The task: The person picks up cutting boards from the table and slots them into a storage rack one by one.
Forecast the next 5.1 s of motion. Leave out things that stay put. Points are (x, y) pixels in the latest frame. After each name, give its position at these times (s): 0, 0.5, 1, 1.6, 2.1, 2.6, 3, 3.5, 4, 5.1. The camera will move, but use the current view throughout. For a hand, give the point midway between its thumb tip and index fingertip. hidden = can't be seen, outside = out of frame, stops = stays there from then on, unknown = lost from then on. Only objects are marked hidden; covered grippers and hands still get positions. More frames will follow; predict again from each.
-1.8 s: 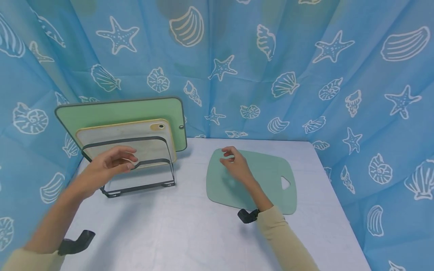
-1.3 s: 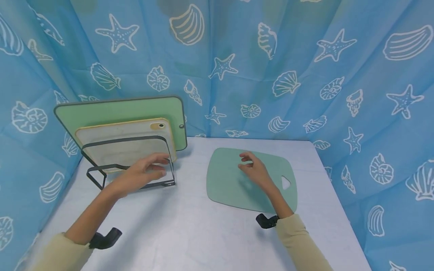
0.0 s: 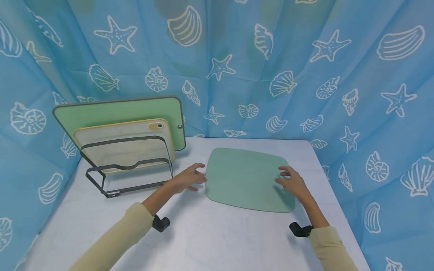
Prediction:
mint green cutting board with handle cutout: (250, 179) (250, 179) (249, 179) (249, 179) (247, 179) (247, 178) (246, 175) (247, 168) (246, 159) (211, 143)
left hand: (210, 171) (212, 167) (214, 164) (212, 166) (210, 166) (208, 167) (207, 161) (204, 154) (195, 145) (150, 140)
right hand: (278, 171) (289, 175) (291, 177) (289, 178) (288, 178) (289, 176) (290, 176) (295, 172) (300, 164) (278, 144)

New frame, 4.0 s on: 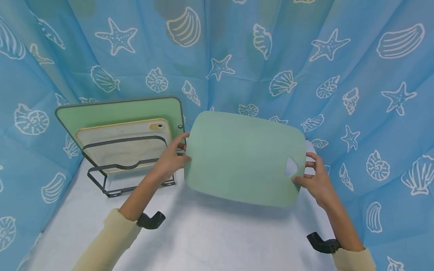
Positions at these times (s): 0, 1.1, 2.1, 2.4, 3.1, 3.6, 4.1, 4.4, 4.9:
mint green cutting board with handle cutout: (245, 158) (210, 143) (152, 132) (138, 126) (118, 119) (113, 117) (115, 120) (117, 122) (118, 123)
left hand: (195, 145) (150, 139) (94, 138) (80, 134) (62, 126) (58, 124) (64, 125) (65, 127) (66, 128)
right hand: (300, 163) (277, 143) (230, 126) (217, 121) (200, 114) (193, 112) (191, 114) (191, 116) (191, 118)

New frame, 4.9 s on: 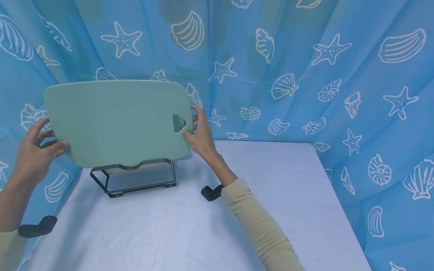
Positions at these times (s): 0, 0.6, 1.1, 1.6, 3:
mint green cutting board with handle cutout: (121, 124) (121, 130) (122, 136) (124, 143) (129, 154)
left hand: (71, 128) (71, 135) (75, 142) (78, 149) (88, 160)
right hand: (193, 119) (192, 124) (193, 129) (192, 136) (193, 146)

